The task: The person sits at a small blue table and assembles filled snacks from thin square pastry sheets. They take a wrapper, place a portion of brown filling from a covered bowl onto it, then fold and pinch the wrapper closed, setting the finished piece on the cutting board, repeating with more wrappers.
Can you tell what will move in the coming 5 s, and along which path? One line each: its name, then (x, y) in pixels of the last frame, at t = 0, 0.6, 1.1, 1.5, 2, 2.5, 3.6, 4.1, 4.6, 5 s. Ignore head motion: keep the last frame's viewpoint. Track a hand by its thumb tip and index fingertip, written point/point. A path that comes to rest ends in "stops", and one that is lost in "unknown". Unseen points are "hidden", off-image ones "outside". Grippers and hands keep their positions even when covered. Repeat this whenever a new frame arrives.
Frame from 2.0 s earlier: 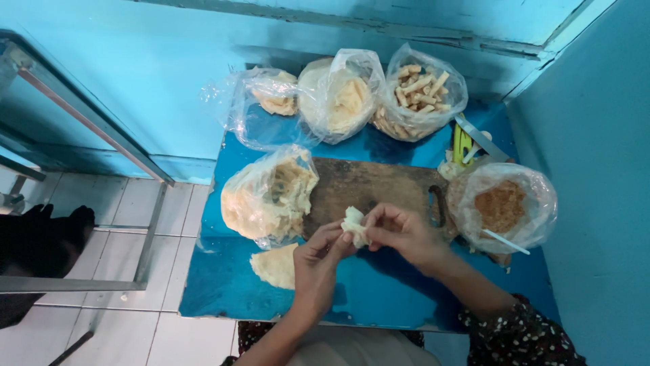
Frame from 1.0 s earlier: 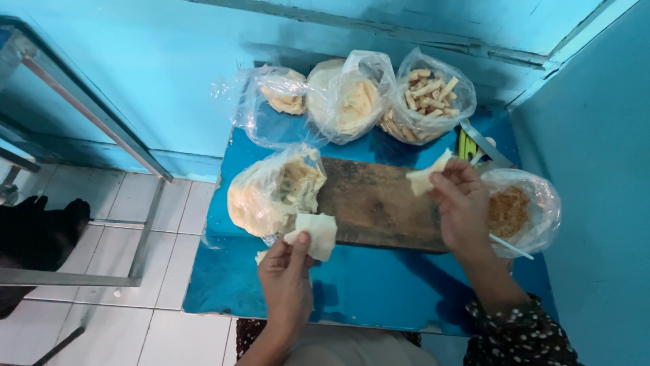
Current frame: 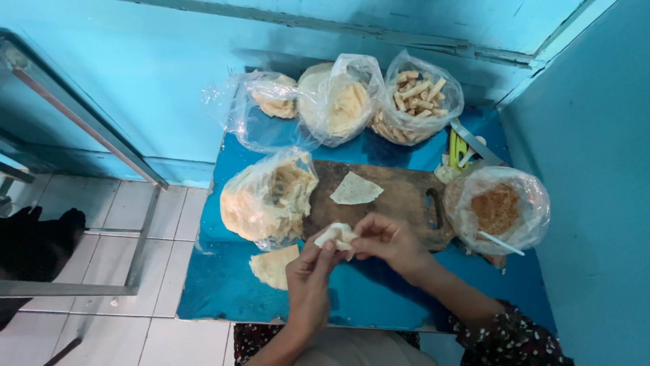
thin pale pastry wrapper: (338, 236) (351, 206) (355, 207) stops
thin pale pastry wrapper: (334, 238) (314, 243) (327, 241) (350, 235) (355, 229) (361, 218) (357, 223) stops
small rolled pastry snack: hidden hidden hidden hidden hidden hidden (397, 187) (378, 239) (375, 245) (372, 250)
left hand: (329, 243)/(339, 230) (301, 248)/(314, 239) (312, 242)/(320, 231) (337, 236)/(331, 224) (342, 235)/(335, 208) (342, 235)/(349, 209) (351, 224)/(354, 206) (368, 255)/(369, 236) (370, 259)/(369, 244) (368, 261)/(367, 252)
right hand: (357, 243)/(356, 236) (376, 222)/(371, 211) (382, 214)/(373, 194) (366, 236)/(362, 203) (376, 228)/(372, 202) (370, 214)/(371, 196) (418, 186)/(416, 180) (410, 227)/(407, 206) (386, 246)/(384, 226) (380, 254)/(379, 244)

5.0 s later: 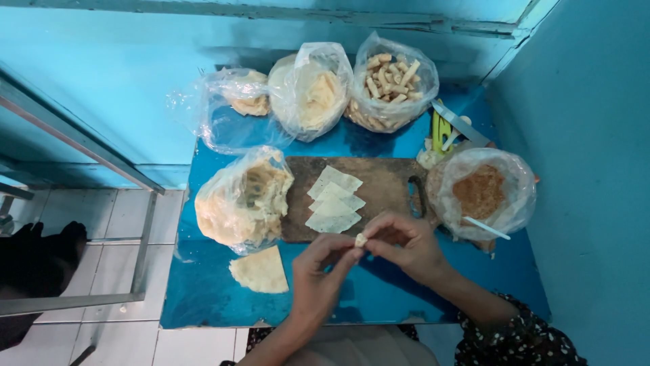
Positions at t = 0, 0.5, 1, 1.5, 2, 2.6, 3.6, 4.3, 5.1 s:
small rolled pastry snack: (361, 241) (343, 249) (334, 244) (380, 226) (386, 223) (383, 222) (383, 214) (376, 213) (381, 220)
kitchen knife with wooden handle: (469, 132) (469, 132) (469, 132) (498, 128) (443, 235) (422, 255) (416, 251) (415, 244) (407, 252)
left hand: (357, 253)/(355, 244) (335, 259)/(334, 248) (318, 238)/(333, 233) (371, 234)/(373, 219) (381, 229)/(380, 216) (380, 228)/(377, 225) (375, 219)/(372, 220) (371, 222)/(370, 220) (374, 233)/(374, 230)
right hand: (370, 244)/(368, 234) (481, 151)/(483, 136) (484, 153)/(482, 129) (492, 134)/(501, 122) (439, 286)/(443, 241) (428, 303)/(422, 255) (430, 298)/(416, 248) (431, 292)/(415, 238) (426, 302)/(409, 248)

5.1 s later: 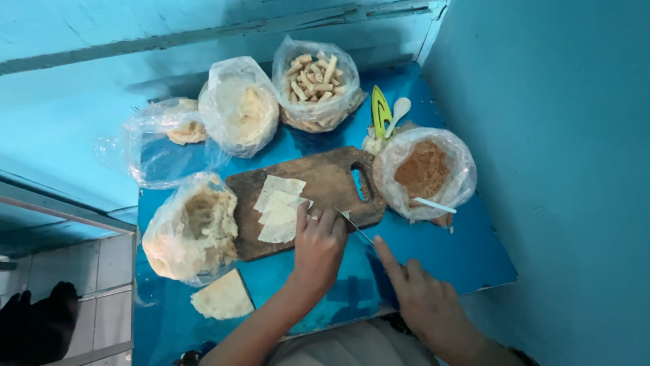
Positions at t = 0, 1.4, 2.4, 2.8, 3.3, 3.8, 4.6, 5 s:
small rolled pastry snack: (342, 215) (334, 216) (301, 157) hidden hidden hidden hidden hidden
kitchen knife with wooden handle: (369, 241) (390, 223) (446, 103) (406, 107) (387, 106) stops
left hand: (340, 229)/(339, 225) (329, 203)/(329, 192) (306, 169)/(298, 164) (318, 58)/(312, 46) (276, 229)/(268, 223) (304, 253)/(303, 240) (227, 310)/(215, 302) (246, 294)/(233, 279)
right hand: (405, 284)/(377, 236) (404, 259)/(403, 219) (449, 116)/(446, 68) (408, 113)/(400, 67) (391, 160)/(377, 149) (388, 185)/(378, 177) (240, 192)/(230, 193) (257, 185)/(255, 192)

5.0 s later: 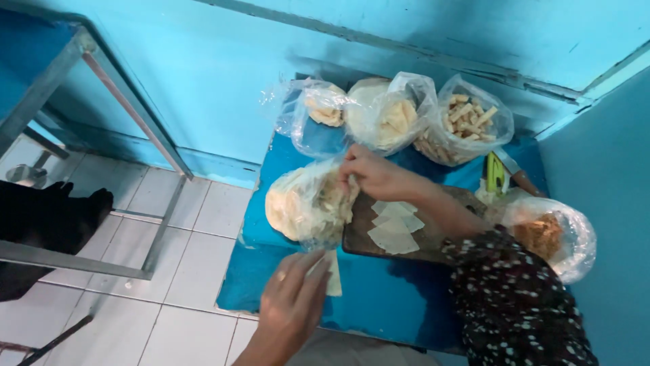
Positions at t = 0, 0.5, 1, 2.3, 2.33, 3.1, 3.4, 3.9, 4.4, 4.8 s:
left hand: (324, 278)/(324, 259) (372, 245)/(378, 220) (373, 243)/(376, 226) (377, 244)/(378, 229) (377, 244)/(378, 228) (376, 239)/(380, 225) (372, 239)/(381, 227) (375, 253)/(377, 236) (247, 261)/(235, 247) (327, 264)/(326, 249)
right hand: (350, 185)/(346, 190) (421, 233)/(400, 223) (444, 223)/(415, 201) (411, 210)/(397, 188) (413, 210)/(399, 186) (426, 242)/(403, 221) (426, 257)/(403, 234) (389, 192)/(368, 173) (352, 186)/(336, 177) (518, 236)/(530, 224)

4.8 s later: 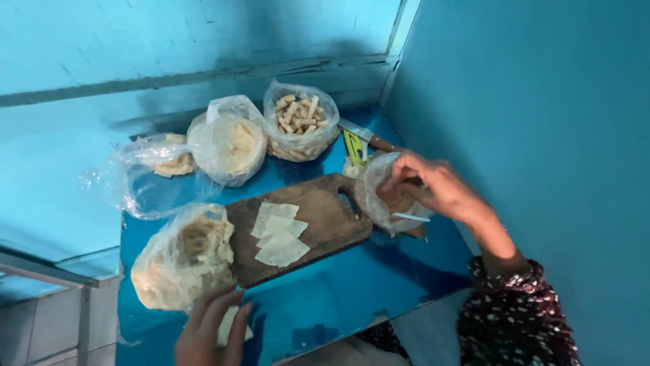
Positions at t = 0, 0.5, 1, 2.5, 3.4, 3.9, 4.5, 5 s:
thin pale pastry wrapper: (281, 250) (281, 250) (281, 250) (281, 250) (268, 260) (286, 253) (282, 253) (282, 258)
pinch of brown filling: hidden hidden (340, 217) (299, 248) (299, 248) (299, 248) hidden hidden
left hand: (244, 307)/(237, 293) (260, 265)/(254, 255) (270, 264)/(268, 256) (286, 250)/(280, 233) (284, 251)/(278, 235) (286, 248)/(284, 234) (281, 255)/(286, 237) (285, 257)/(286, 238)
right hand: (391, 191)/(394, 178) (384, 210)/(380, 191) (347, 217)/(352, 195) (406, 202)/(401, 177) (290, 252)/(282, 245) (322, 250)/(315, 228) (317, 241)/(312, 231) (312, 246)/(311, 228)

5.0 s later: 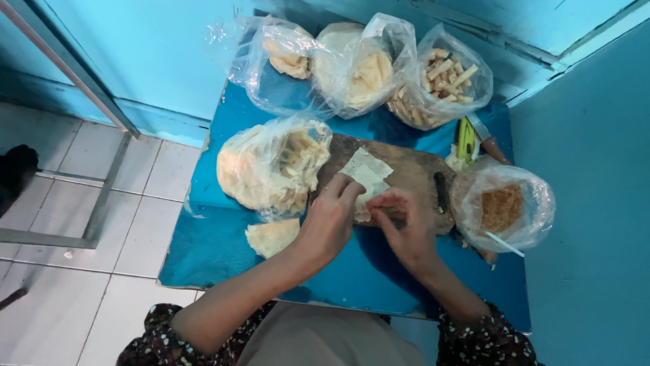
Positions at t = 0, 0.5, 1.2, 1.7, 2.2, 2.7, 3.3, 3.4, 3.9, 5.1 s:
thin pale pastry wrapper: (372, 184) (372, 184) (372, 184) (372, 184) (372, 184) (372, 184) (372, 184) (372, 184) (372, 184) (387, 202)
thin pale pastry wrapper: (363, 210) (363, 212) (362, 202) (363, 196) (366, 192) (364, 181) (379, 164) (390, 155) (431, 124) hidden
left hand: (348, 208)/(360, 192) (343, 217)/(343, 208) (345, 202)/(341, 199) (350, 195)/(348, 194) (352, 192)/(349, 191) (353, 184)/(355, 178) (352, 182)/(353, 161) (352, 186)/(349, 173) (353, 192)/(352, 180) (328, 195)/(330, 183)
right hand: (375, 211)/(384, 194) (369, 223)/(384, 196) (364, 197)/(369, 184) (360, 192)/(367, 181) (363, 186)/(368, 177) (365, 181)/(364, 170) (373, 160)/(375, 150) (375, 165)/(379, 149) (435, 117)/(429, 105) (460, 218)/(462, 190)

